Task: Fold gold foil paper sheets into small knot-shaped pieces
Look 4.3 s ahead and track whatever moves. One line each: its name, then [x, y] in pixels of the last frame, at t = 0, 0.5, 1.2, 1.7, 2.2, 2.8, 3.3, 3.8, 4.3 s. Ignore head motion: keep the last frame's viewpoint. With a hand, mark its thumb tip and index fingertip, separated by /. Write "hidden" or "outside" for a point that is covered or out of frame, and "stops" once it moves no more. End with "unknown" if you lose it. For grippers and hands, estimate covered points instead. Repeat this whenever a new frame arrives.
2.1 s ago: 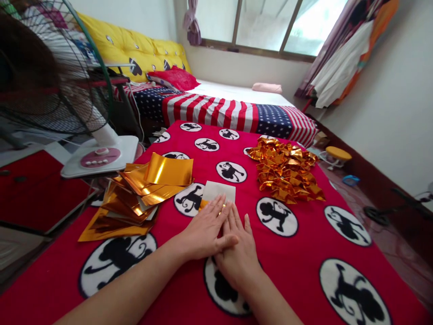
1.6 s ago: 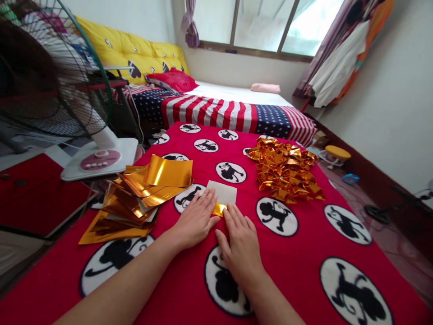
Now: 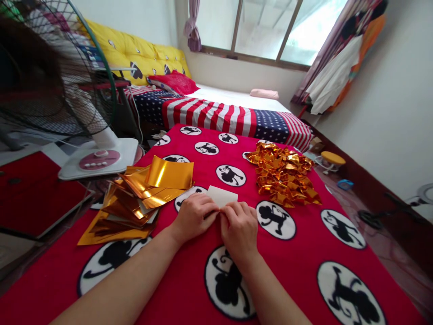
gold foil paper sheet: [221, 200] [221, 201] [231, 199] [229, 211] [222, 214] [223, 208] [221, 210] [221, 216] [219, 219]
left hand: [217, 211]/[219, 213] [213, 211]/[215, 213] [202, 198]/[203, 199] [209, 195]/[212, 190] [216, 203]/[213, 188] [207, 201]/[216, 193] [208, 203]/[218, 196] [214, 209]/[223, 204] [216, 214]/[222, 200]
right hand: [223, 211]/[220, 214] [226, 214]/[223, 215] [253, 207]/[250, 206] [247, 205]/[245, 203] [245, 204]/[241, 201] [243, 205]/[238, 202] [246, 207]/[239, 203] [232, 212]/[229, 207] [229, 215]/[228, 205]

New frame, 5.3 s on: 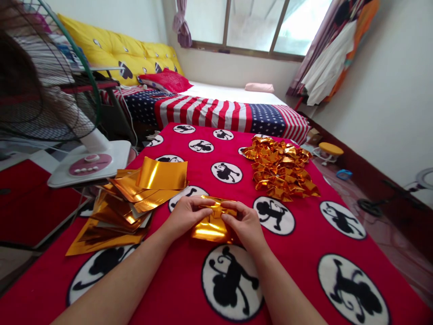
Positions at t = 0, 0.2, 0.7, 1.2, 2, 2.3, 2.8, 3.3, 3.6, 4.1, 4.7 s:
gold foil paper sheet: [214, 220] [214, 221] [218, 218] [216, 213] [220, 214] [220, 214] stops
left hand: [214, 211]/[216, 204] [215, 215]/[216, 204] [214, 208]/[215, 206] [211, 205]/[213, 205] [213, 208]/[211, 198] [213, 206]/[212, 191] [210, 205]/[210, 205] [209, 206]/[208, 206] [209, 207]/[209, 207] [209, 206]/[208, 196] [207, 204]/[207, 197]
right hand: [223, 215]/[221, 205] [221, 215]/[221, 208] [227, 208]/[225, 210] [228, 208]/[229, 205] [233, 206]/[240, 205] [234, 207]/[240, 205] [234, 207]/[239, 202] [236, 205]/[239, 202] [237, 205]/[238, 200] [237, 206]/[238, 204] [237, 207]/[237, 206]

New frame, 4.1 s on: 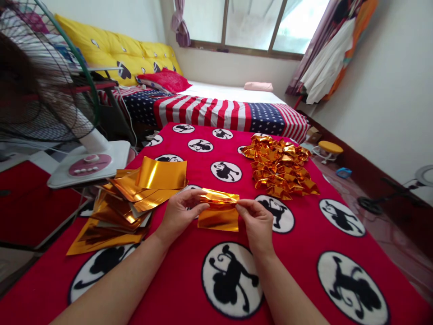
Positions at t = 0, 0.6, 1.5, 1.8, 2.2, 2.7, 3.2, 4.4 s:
gold foil paper sheet: [219, 210] [217, 210] [221, 216] [222, 217] [220, 218] [219, 217] [218, 219] [216, 226]
left hand: [209, 204]/[207, 195] [207, 202]/[206, 196] [210, 202]/[210, 205] [211, 206]/[210, 211] [210, 207]/[217, 211] [217, 205]/[216, 203] [217, 206]/[217, 204] [218, 213]/[215, 204]
right hand: [237, 204]/[238, 202] [236, 205]/[236, 205] [240, 204]/[239, 206] [240, 203]/[241, 206] [238, 204]/[239, 207] [237, 205]/[237, 208] [236, 205]/[236, 208] [224, 211]/[223, 215]

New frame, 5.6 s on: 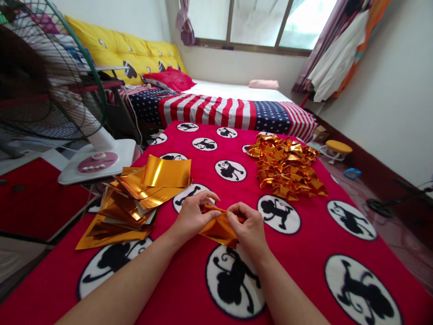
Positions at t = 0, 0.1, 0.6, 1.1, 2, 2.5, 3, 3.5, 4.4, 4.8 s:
gold foil paper sheet: [220, 225] [220, 225] [216, 217] [216, 217] [217, 217] [218, 217] [218, 217] [219, 217] [220, 217] [221, 219]
left hand: [221, 212]/[219, 202] [221, 212]/[219, 201] [215, 203]/[212, 195] [216, 204]/[213, 197] [216, 204]/[216, 201] [216, 204]/[216, 202] [216, 205]/[216, 202] [217, 205]/[216, 202] [218, 205]/[217, 203] [220, 207]/[220, 207]
right hand: [229, 213]/[227, 217] [229, 212]/[227, 217] [229, 208]/[232, 218] [229, 207]/[232, 218] [229, 207]/[230, 215] [229, 207]/[230, 216] [230, 207]/[231, 216] [229, 207]/[233, 218] [229, 206]/[231, 216] [231, 206]/[229, 208]

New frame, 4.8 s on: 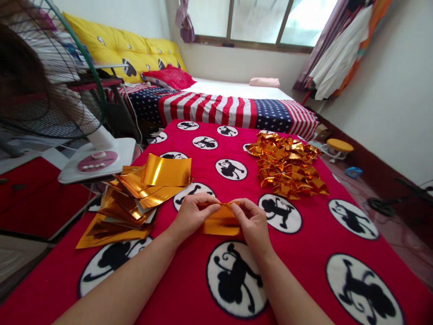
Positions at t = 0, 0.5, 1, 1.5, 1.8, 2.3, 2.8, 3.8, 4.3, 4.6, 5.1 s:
gold foil paper sheet: [222, 218] [224, 220] [223, 220] [225, 215] [228, 216] [227, 225] [228, 224] [227, 223] [227, 222] [228, 216] [241, 192]
left hand: [221, 206]/[221, 206] [222, 206]/[222, 207] [222, 206]/[222, 207] [217, 201]/[217, 202] [217, 201]/[218, 204] [218, 210]/[214, 214] [218, 211]/[221, 215] [214, 210]/[220, 213] [205, 210]/[214, 210] [204, 214]/[216, 206] [216, 210]/[217, 194]
right hand: [232, 205]/[230, 207] [233, 204]/[232, 212] [234, 204]/[231, 209] [240, 201]/[237, 205] [242, 201]/[239, 204] [241, 208]/[240, 213] [246, 211]/[239, 212] [240, 208]/[243, 208] [254, 210]/[246, 207] [247, 217]/[240, 204] [253, 203]/[253, 207]

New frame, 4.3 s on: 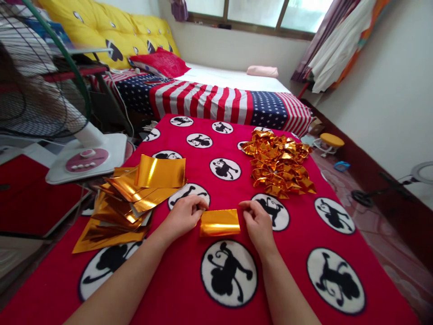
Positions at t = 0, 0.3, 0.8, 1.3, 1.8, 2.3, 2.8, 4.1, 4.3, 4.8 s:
gold foil paper sheet: [220, 222] [221, 218] [234, 194] [219, 196] [212, 193] [226, 212] [223, 200] [222, 195] stops
left hand: [199, 211]/[207, 211] [198, 216]/[209, 208] [210, 212]/[210, 196] [212, 196]/[217, 195] [207, 188]/[206, 184] [223, 207]/[223, 202] [215, 190]/[217, 176] [209, 212]/[220, 198] [214, 201]/[218, 202] [213, 195]/[210, 199]
right hand: [246, 211]/[239, 207] [238, 218]/[233, 205] [244, 205]/[244, 209] [224, 212]/[225, 211] [243, 203]/[244, 195] [242, 200]/[245, 194] [238, 194]/[241, 191] [235, 205]/[230, 204] [237, 200]/[234, 209] [235, 198]/[237, 203]

